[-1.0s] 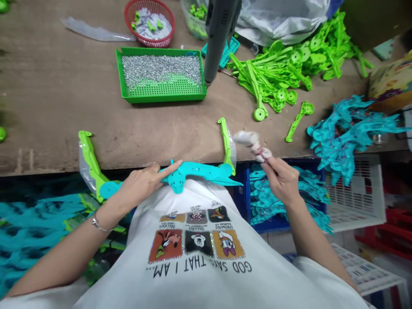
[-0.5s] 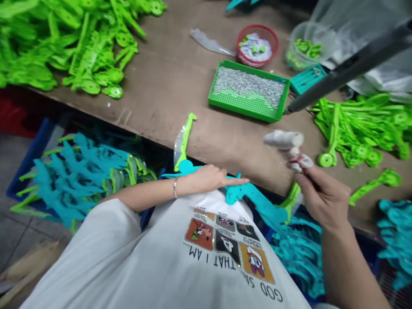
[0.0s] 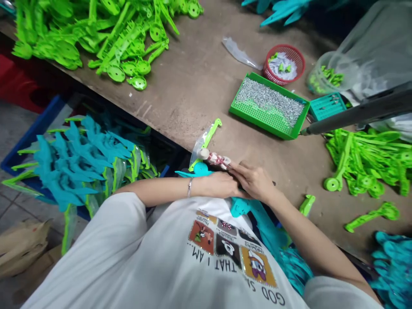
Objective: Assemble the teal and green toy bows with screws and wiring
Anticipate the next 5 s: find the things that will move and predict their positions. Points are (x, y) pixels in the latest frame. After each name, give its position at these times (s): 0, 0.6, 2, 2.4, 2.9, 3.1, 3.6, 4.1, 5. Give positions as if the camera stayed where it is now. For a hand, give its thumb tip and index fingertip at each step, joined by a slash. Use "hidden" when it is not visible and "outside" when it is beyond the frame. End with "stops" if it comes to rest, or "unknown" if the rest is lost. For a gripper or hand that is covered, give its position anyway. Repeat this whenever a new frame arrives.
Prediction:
assembled teal and green toy bow: (240, 199) (238, 196) (219, 137) (216, 130) (231, 133) (231, 127) (232, 135) (243, 148) (244, 136)
cloth-wrapped hammer with black handle: (229, 167) (322, 169) (333, 144) stops
right hand: (234, 171)/(226, 161) (313, 173)/(312, 168) (268, 190)/(260, 177) (261, 189)/(265, 176) (279, 164)/(268, 155) (222, 127)/(219, 115) (203, 117)/(200, 101) (172, 98)/(174, 90) (284, 60)/(278, 65)

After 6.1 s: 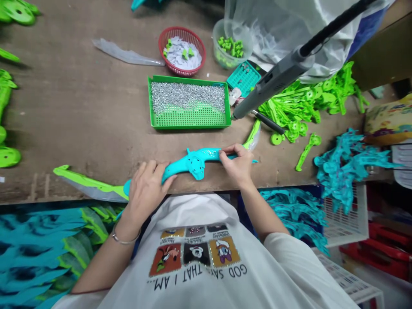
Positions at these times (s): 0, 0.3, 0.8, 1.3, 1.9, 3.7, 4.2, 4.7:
assembled teal and green toy bow: (195, 163) (195, 163) (192, 172) (194, 175) (191, 188) hidden hidden hidden
cloth-wrapped hammer with black handle: (259, 116) (259, 116) (259, 116) (255, 120) (260, 106) stops
teal bow half with wiring: hidden hidden hidden hidden hidden hidden (343, 170) (366, 146)
left hand: (174, 174)/(168, 163) (174, 174)/(167, 166) (166, 184)/(156, 182) (166, 185)/(157, 184) (155, 195)/(157, 191) unknown
right hand: (222, 151)/(222, 153) (218, 152)/(218, 156) (223, 160)/(215, 154) (251, 132)/(252, 122) (242, 146)/(239, 143) (308, 180)/(310, 175) (330, 155)/(337, 155) (342, 140)/(341, 144)

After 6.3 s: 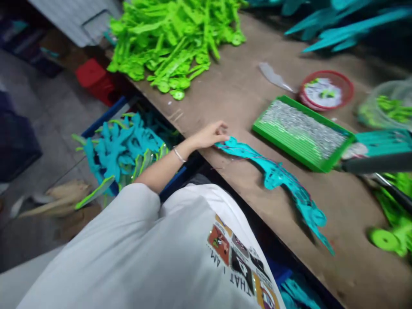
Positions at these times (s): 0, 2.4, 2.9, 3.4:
blue crate of finished bows: (119, 150) (127, 158) (121, 157) (121, 152)
left hand: (228, 140)/(228, 132) (122, 178)/(120, 178) (114, 183)/(115, 183) (116, 181)/(117, 182)

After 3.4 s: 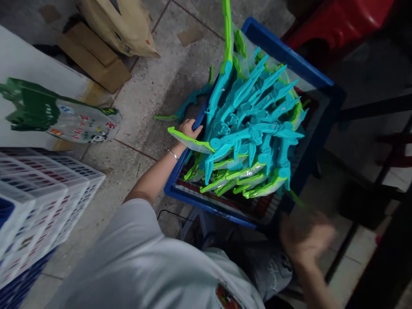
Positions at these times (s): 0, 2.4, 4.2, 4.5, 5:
blue crate of finished bows: (254, 129) (280, 152) (397, 236) outside outside
assembled teal and green toy bow: (192, 99) (164, 89) hidden hidden hidden
left hand: (200, 127)/(196, 123) (193, 160)/(185, 140) unknown
right hand: (255, 213)/(257, 204) (222, 220)/(221, 203) (281, 267)/(278, 253) outside outside

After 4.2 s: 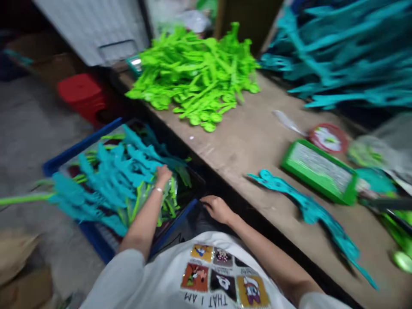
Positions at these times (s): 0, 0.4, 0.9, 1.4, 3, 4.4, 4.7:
teal bow half with wiring: (309, 208) (309, 208) (315, 212) (308, 208) (323, 212) (330, 214) (331, 208)
blue crate of finished bows: (119, 185) (245, 182) stops
right hand: (204, 205)/(198, 202) (246, 235)/(237, 225) (362, 262)/(365, 251) outside/(403, 224) (408, 208)/(410, 206) unknown

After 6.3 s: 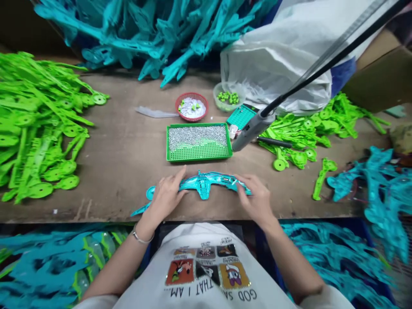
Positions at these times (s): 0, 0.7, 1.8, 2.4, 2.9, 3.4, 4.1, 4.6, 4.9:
teal bow half with wiring: (203, 183) (201, 180) (193, 178) (197, 132) (201, 139) stops
bunch of teal bow shells: hidden hidden hidden hidden (227, 5) (209, 45) (219, 67) outside outside
left hand: (183, 189)/(185, 166) (194, 122)/(188, 119) (169, 175)/(181, 168) (178, 135)/(184, 129) (211, 12)/(200, 19) (197, 42)/(200, 30) (175, 97)/(179, 83) (113, 71)/(99, 57) (96, 67)/(83, 62)
right hand: (240, 182)/(235, 176) (240, 42)/(247, 16) (276, 149)/(267, 142) (282, 124)/(279, 121) outside (258, 36)/(253, 25) (299, 38)/(285, 44) (243, 156)/(240, 154) (168, 95)/(161, 68)

